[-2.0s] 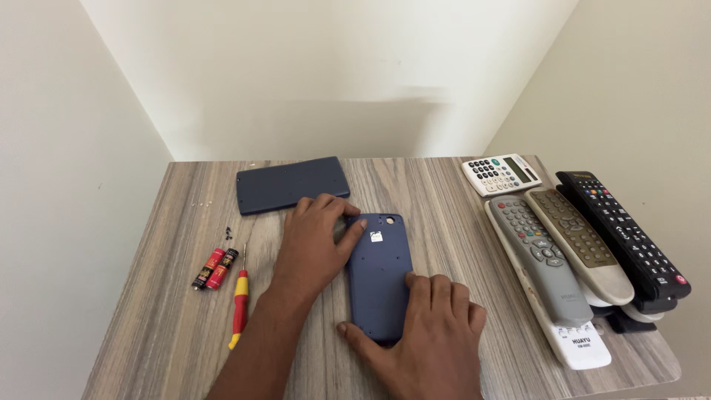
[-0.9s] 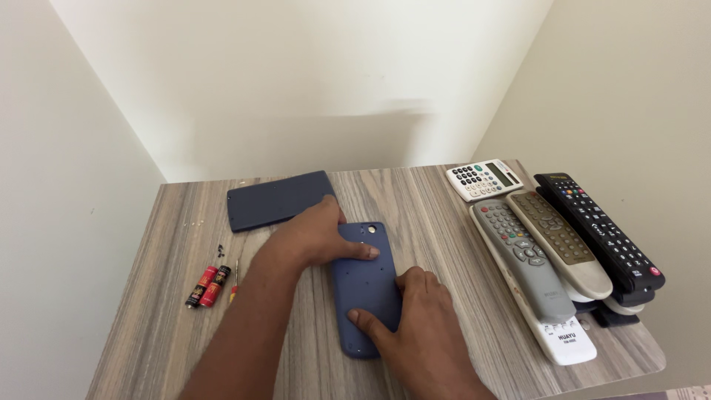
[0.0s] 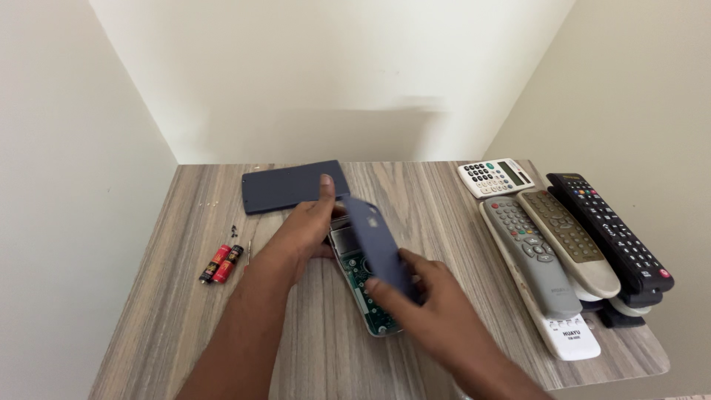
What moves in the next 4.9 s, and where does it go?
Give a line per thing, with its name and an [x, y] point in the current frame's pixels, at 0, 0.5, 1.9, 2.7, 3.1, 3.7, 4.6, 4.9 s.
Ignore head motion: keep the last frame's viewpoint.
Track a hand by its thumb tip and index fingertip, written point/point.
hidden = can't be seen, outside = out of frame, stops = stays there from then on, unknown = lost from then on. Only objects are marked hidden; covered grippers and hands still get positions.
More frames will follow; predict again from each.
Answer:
blue calculator back cover with white sticker: [381, 251] [435, 238] [441, 246] [434, 245] [401, 290] [465, 399] [477, 223] [480, 224]
white calculator body with green circuit board: [361, 276] [375, 270] [385, 231] [320, 261] [300, 238] [283, 230] [313, 251] [338, 260]
left hand: [326, 178]/[349, 216] [343, 211]/[351, 208] [291, 172]/[317, 175] [330, 195]/[328, 196] [307, 153]/[316, 171] [281, 151]/[289, 160] [329, 181]/[316, 192] [364, 198]/[337, 196]
right hand: [373, 280]/[406, 261] [424, 268]/[459, 246] [404, 270]/[409, 247] [418, 277]/[445, 223] [431, 333]/[402, 279] [490, 394]/[463, 372] [524, 202]/[457, 197] [527, 202]/[454, 193]

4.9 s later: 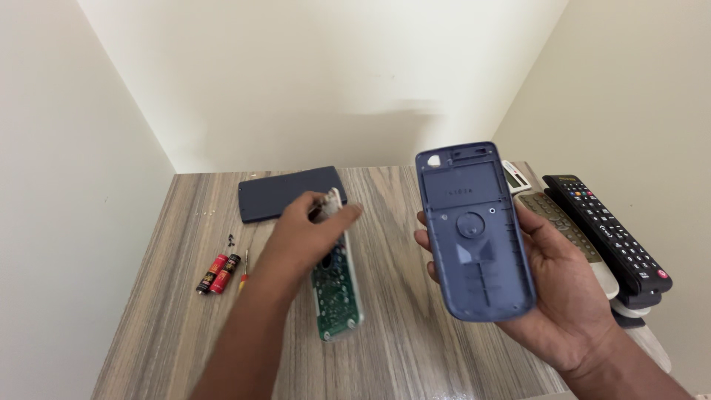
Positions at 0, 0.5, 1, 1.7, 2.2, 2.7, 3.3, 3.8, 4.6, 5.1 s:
blue calculator back cover with white sticker: [474, 231] [474, 246] [422, 281] [437, 259] [383, 272] [373, 271] [372, 273] [380, 262] [390, 221] [394, 224]
white calculator body with green circuit board: [334, 268] [357, 276] [366, 273] [373, 270] [348, 272] hidden hidden hidden [393, 186] [398, 191]
left hand: [359, 206]/[332, 203] [376, 229]/[338, 216] [347, 219]/[342, 193] [334, 199]/[367, 191] [333, 201]/[380, 202] [327, 198]/[379, 201] [357, 212]/[377, 211] [361, 200]/[383, 193] [381, 201]/[378, 182] [387, 206]/[384, 187]
right hand: [520, 209]/[448, 200] [514, 220]/[446, 218] [443, 259]/[438, 241] [468, 242]/[469, 226] [403, 249]/[408, 233] [395, 247]/[395, 229] [394, 242]/[397, 223] [409, 214]/[403, 208] [419, 199]/[413, 172] [421, 205]/[415, 190]

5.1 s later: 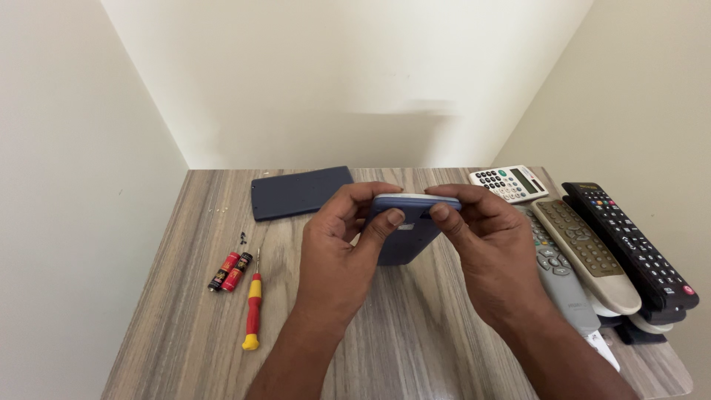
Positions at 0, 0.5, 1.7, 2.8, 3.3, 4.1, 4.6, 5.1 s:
blue calculator back cover with white sticker: [409, 231] [407, 234] [400, 232] [389, 217] [384, 224] [383, 229] [405, 234] [419, 228]
white calculator body with green circuit board: [413, 197] hidden hidden hidden hidden [389, 218] [414, 221] hidden
left hand: [402, 213]/[399, 193] [411, 218]/[406, 200] [385, 211]/[386, 193] [368, 205]/[365, 194] [341, 208]/[341, 204] [364, 236]/[361, 219] [412, 252]/[408, 212] [411, 229]/[414, 207]
right hand: [436, 212]/[431, 196] [436, 216]/[431, 199] [452, 190]/[426, 187] [391, 229]/[394, 195] [409, 231]/[408, 214] [436, 234]/[432, 204] [441, 238]/[432, 215] [435, 232]/[427, 210]

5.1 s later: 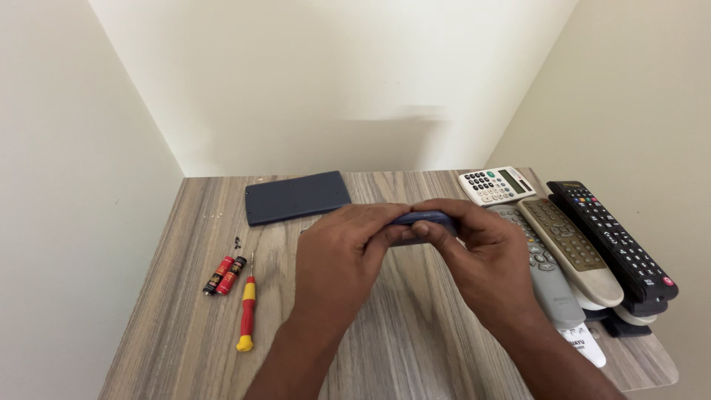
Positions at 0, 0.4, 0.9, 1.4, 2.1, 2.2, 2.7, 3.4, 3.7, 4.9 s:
blue calculator back cover with white sticker: [409, 226] [401, 218] [401, 225] [396, 228] [392, 238] [391, 240] [382, 214] [394, 210] [391, 204] [383, 232]
left hand: [401, 225]/[404, 205] [388, 219]/[385, 192] [401, 219]/[403, 194] [394, 217]/[393, 198] [404, 233]/[393, 190] [399, 234]/[393, 211] [343, 201]/[332, 186] [370, 207]/[366, 189] [355, 198]/[351, 184] [379, 219]/[373, 216]
right hand: [424, 229]/[416, 208] [434, 219]/[434, 192] [426, 223]/[424, 195] [417, 221]/[415, 197] [413, 224]/[409, 206] [408, 223]/[407, 207] [409, 226]/[409, 197] [419, 223]/[429, 177] [445, 207]/[441, 182] [410, 220]/[407, 206]

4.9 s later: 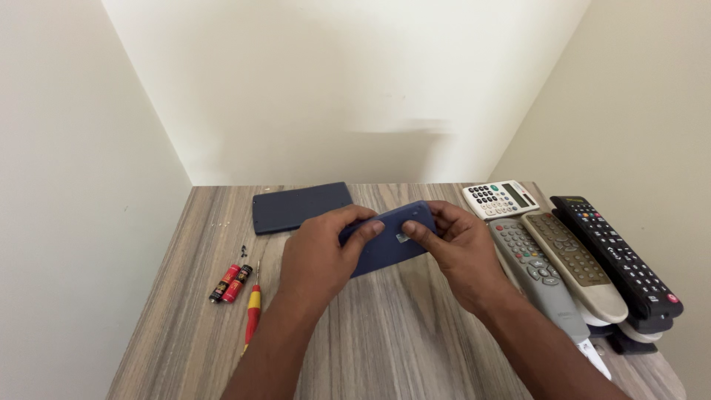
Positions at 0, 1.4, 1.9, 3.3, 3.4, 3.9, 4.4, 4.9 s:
blue calculator back cover with white sticker: [383, 241] [390, 213] [382, 257] [411, 247] [417, 240] [424, 230] [435, 231] [433, 229]
left hand: [379, 228]/[373, 225] [369, 192]/[373, 183] [369, 207]/[361, 188] [364, 182]/[376, 189] [366, 171]/[377, 180] [362, 151]/[381, 164] [364, 140]/[382, 159] [358, 135]/[378, 155]
right hand: [410, 229]/[407, 215] [429, 198]/[413, 189] [402, 233]/[390, 232] [449, 207]/[437, 232] [461, 198]/[451, 226] [483, 186]/[456, 207] [489, 172]/[467, 201] [498, 166]/[473, 203]

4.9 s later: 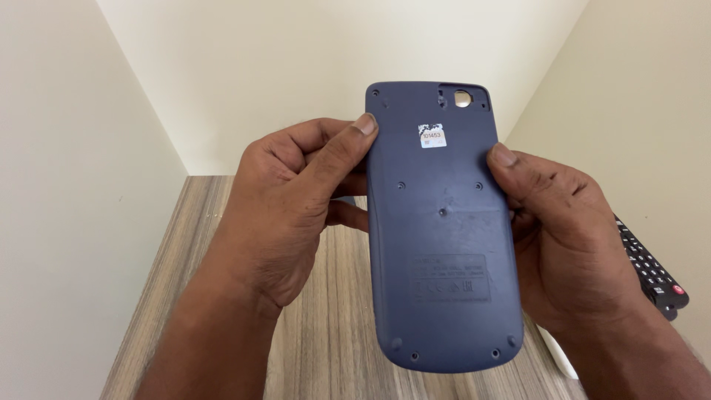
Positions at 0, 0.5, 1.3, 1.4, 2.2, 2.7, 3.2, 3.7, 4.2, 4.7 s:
blue calculator back cover with white sticker: [441, 222] [435, 199] [422, 192] [409, 210] [393, 272] stops
left hand: [366, 121]/[385, 144] [377, 134]/[394, 131] [387, 195]/[382, 160] [382, 214]/[377, 180] [373, 275]/[357, 255] [385, 283]/[359, 224] [386, 295]/[369, 235] [386, 296]/[369, 234] [389, 321]/[366, 234] [388, 319]/[365, 231]
right hand: [510, 158]/[483, 196] [486, 149]/[468, 179] [459, 160]/[443, 158] [443, 192]/[439, 178] [412, 261]/[419, 247] [396, 271]/[408, 228] [394, 283]/[404, 245] [394, 282]/[404, 239] [404, 321]/[411, 247] [403, 318]/[408, 245]

